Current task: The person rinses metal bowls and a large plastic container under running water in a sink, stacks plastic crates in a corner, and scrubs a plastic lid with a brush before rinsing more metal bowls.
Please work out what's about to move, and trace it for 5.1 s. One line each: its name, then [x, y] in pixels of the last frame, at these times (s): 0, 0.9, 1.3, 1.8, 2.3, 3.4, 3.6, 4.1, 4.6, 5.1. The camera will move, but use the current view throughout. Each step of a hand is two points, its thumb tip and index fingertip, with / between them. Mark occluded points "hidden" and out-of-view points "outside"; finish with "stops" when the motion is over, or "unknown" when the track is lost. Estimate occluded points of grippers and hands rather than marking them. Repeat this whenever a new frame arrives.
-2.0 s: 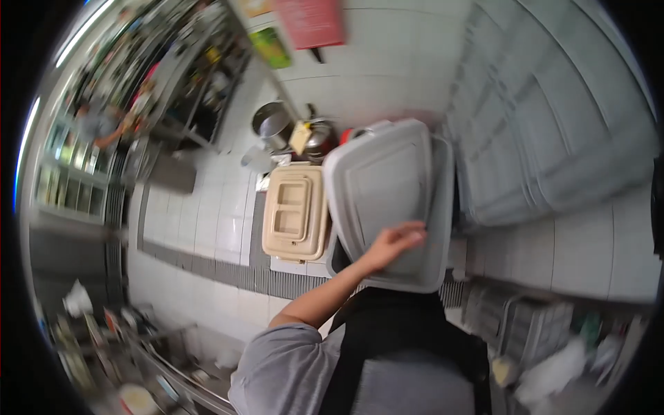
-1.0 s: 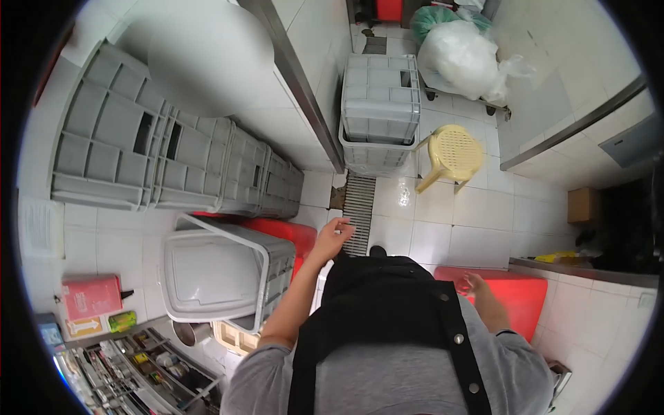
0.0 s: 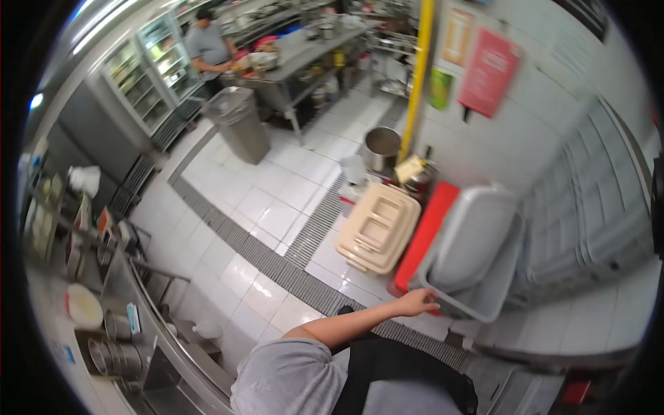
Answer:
round steel bowl: [117, 326] [117, 326] [117, 326] [117, 326] [117, 326] [117, 326] [117, 326] [115, 306] [107, 316] outside
pale blue-grey cloth: hidden hidden hidden hidden hidden [113, 327] [113, 327] [112, 324] [110, 322] outside
left hand: [437, 307]/[436, 296] [235, 233]/[236, 232] [213, 185]/[213, 172] [155, 291]/[157, 293] [168, 323]/[168, 325] [145, 353]/[150, 362] [153, 366]/[159, 373] [200, 413]/outside [173, 400]/[178, 406] outside
right hand: [436, 353]/[442, 347] [378, 274]/[388, 265] [322, 205]/[327, 199] [158, 189]/[151, 172] [236, 225]/[237, 223] [117, 289]/[108, 288] [120, 315]/[112, 314] [109, 294]/[113, 293] [94, 301]/[95, 301] outside

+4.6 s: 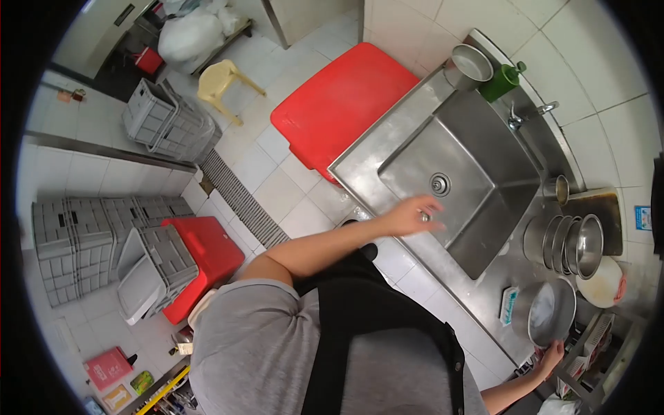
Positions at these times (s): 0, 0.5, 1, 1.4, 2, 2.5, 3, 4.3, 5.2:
round steel bowl: [547, 312] [389, 126] [310, 98] [317, 92] [315, 93] [317, 89] [330, 78] [500, 294] [498, 296]
pale blue-grey cloth: [542, 310] [366, 134] [312, 94] [319, 100] [319, 99] [323, 95] [329, 83] [504, 304] [494, 289]
left hand: [440, 229]/[441, 211] [342, 115]/[348, 100] [300, 89]/[286, 83] [317, 85]/[291, 72] [318, 81]/[289, 72] [321, 80]/[288, 68] [304, 71]/[307, 81] [456, 261]/[448, 256] [337, 145]/[339, 139]
right hand: [556, 337]/[555, 334] [427, 141]/[426, 131] [301, 108]/[320, 93] [301, 93]/[308, 93] [306, 86]/[302, 89] [310, 82]/[308, 83] [309, 84]/[316, 91] [483, 314]/[487, 322] [504, 319]/[507, 323]

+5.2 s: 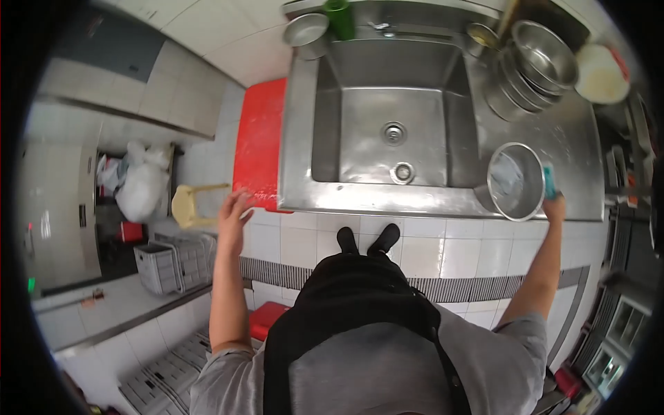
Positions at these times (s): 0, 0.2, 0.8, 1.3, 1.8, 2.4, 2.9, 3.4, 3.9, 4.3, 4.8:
grey and teal scrub brush: [550, 184] [559, 237] [345, 253] [257, 175] [296, 106] [292, 91] [256, 111] [242, 118] [243, 97] [240, 150] [247, 92]
left hand: [242, 198]/[245, 191] [261, 239]/[262, 238] [236, 221]/[231, 221] [247, 168]/[241, 159] stops
right hand: [545, 194]/[552, 195] [562, 233]/[559, 233] [339, 257]/[341, 257] [259, 183]/[253, 169] [293, 114]/[293, 100] [290, 98]/[288, 85] [258, 117]/[250, 109] [246, 121]/[235, 117] [245, 103]/[239, 96] [242, 156]/[236, 145] [245, 98]/[243, 89]

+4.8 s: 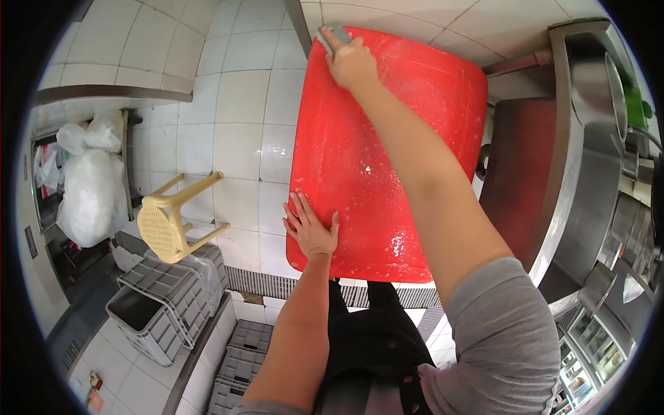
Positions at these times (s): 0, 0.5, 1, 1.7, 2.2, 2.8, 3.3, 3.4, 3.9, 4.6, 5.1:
grey and teal scrub brush: [334, 39] [365, 39] [411, 44] [483, 125] [402, 57] [341, 37] [304, 88] [302, 129] [466, 210] [437, 276] [434, 257]
right hand: [331, 54]/[328, 31] [364, 51]/[366, 27] [400, 54]/[413, 32] [475, 127]/[494, 114] [393, 75]/[398, 47] [340, 56]/[333, 31] [316, 111]/[295, 90] [318, 151]/[293, 133] [452, 215]/[471, 199] [423, 283]/[438, 268] [420, 280]/[439, 261]

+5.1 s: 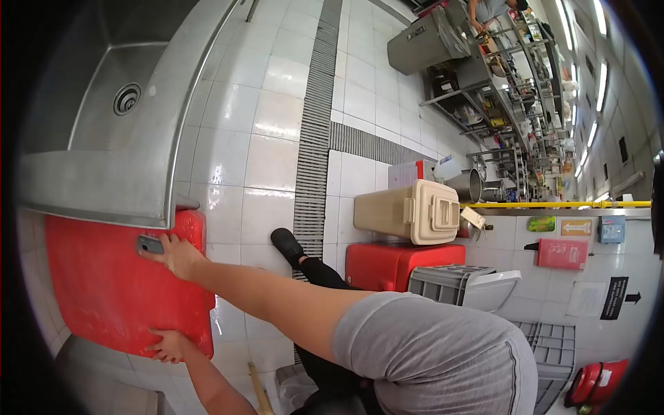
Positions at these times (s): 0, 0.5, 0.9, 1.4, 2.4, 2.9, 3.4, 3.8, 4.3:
grey and teal scrub brush: [153, 247] [139, 237] [131, 233] [150, 271] [135, 283] [152, 335] [173, 275] [136, 344] [176, 296]
left hand: [149, 327]/[146, 350] [149, 328]/[146, 351] [149, 328]/[146, 350] [149, 327]/[146, 350] [150, 327]/[146, 350] [153, 341]/[151, 348] [170, 352]/[160, 355] [174, 357]/[170, 361] [170, 349]/[169, 362]
right hand: [173, 263]/[144, 252] [157, 251]/[132, 243] [147, 247]/[122, 233] [181, 309]/[153, 284] [181, 293]/[148, 266] [165, 338]/[140, 323] [191, 276]/[169, 274] [149, 349]/[135, 350] [192, 295]/[171, 293]

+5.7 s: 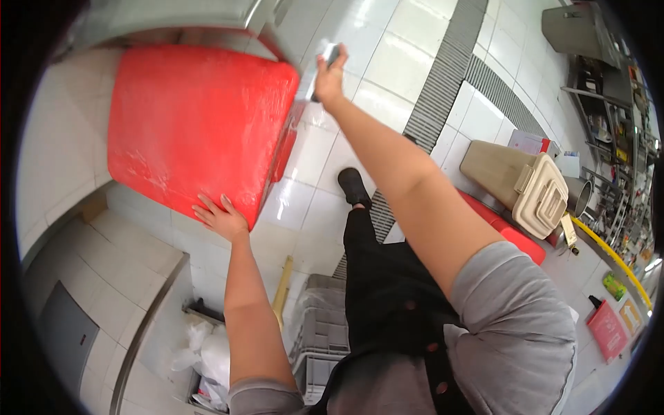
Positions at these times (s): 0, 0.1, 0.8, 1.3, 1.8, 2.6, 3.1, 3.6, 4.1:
grey and teal scrub brush: [326, 68] [369, 45] [556, 228] [559, 201] [565, 92] [582, 51] [575, 31] [557, 3] hidden
left hand: [223, 194]/[199, 195] [222, 194]/[198, 193] [324, 104]/[293, 85] [355, 29]/outside outside unknown
right hand: [318, 56]/[344, 42] [363, 32]/[398, 23] [547, 224]/[556, 224] [549, 197]/[555, 199] [556, 91]/[565, 100] [573, 47]/[581, 57] [569, 29]/[575, 39] [555, 3]/[554, 7] unknown

